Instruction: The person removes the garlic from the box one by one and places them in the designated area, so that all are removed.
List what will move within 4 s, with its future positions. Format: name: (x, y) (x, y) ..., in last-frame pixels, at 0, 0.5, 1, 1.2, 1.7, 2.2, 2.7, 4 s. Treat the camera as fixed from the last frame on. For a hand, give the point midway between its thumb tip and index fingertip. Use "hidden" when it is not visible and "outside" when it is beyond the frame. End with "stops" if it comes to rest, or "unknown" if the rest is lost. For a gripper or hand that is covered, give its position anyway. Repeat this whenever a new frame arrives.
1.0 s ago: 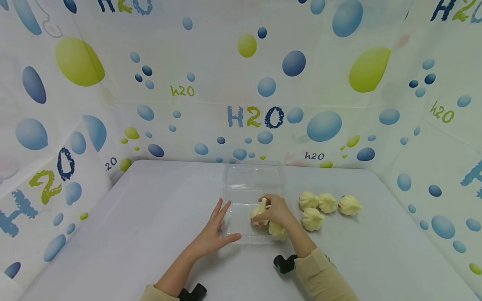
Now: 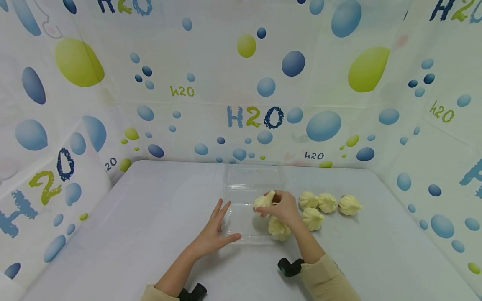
cream garlic bulb: (264, 203) (269, 200) (276, 198) (281, 197) (294, 197) (309, 197) (322, 197) (334, 211)
right hand: (254, 203) (259, 199) (269, 197) (273, 196) (286, 195) (301, 194) (315, 195) (327, 207)

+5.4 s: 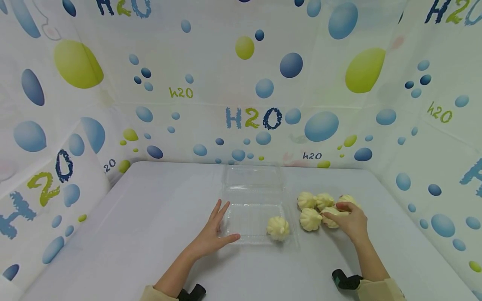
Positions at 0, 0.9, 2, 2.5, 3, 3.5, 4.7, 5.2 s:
right hand: (324, 209) (330, 202) (321, 199) (304, 201) (291, 204) (277, 209) (260, 219) (258, 224)

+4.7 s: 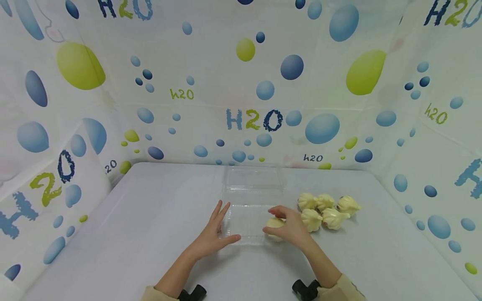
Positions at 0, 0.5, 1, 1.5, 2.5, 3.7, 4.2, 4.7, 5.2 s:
cream garlic bulb: (276, 228) (272, 225) (271, 220) (274, 212) (297, 206) (332, 204) (346, 205) (355, 208) (360, 211)
right hand: (261, 220) (258, 224) (258, 218) (262, 211) (285, 204) (320, 198) (334, 198) (344, 201) (350, 204)

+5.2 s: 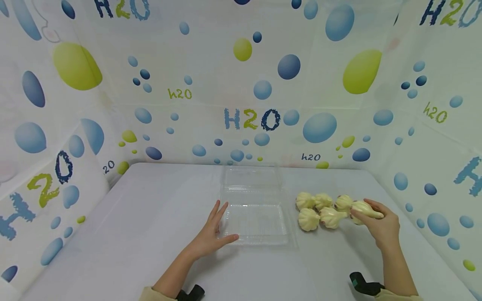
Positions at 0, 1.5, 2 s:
cream garlic bulb: (362, 212) (351, 220) hidden
right hand: (352, 204) (344, 215) unknown

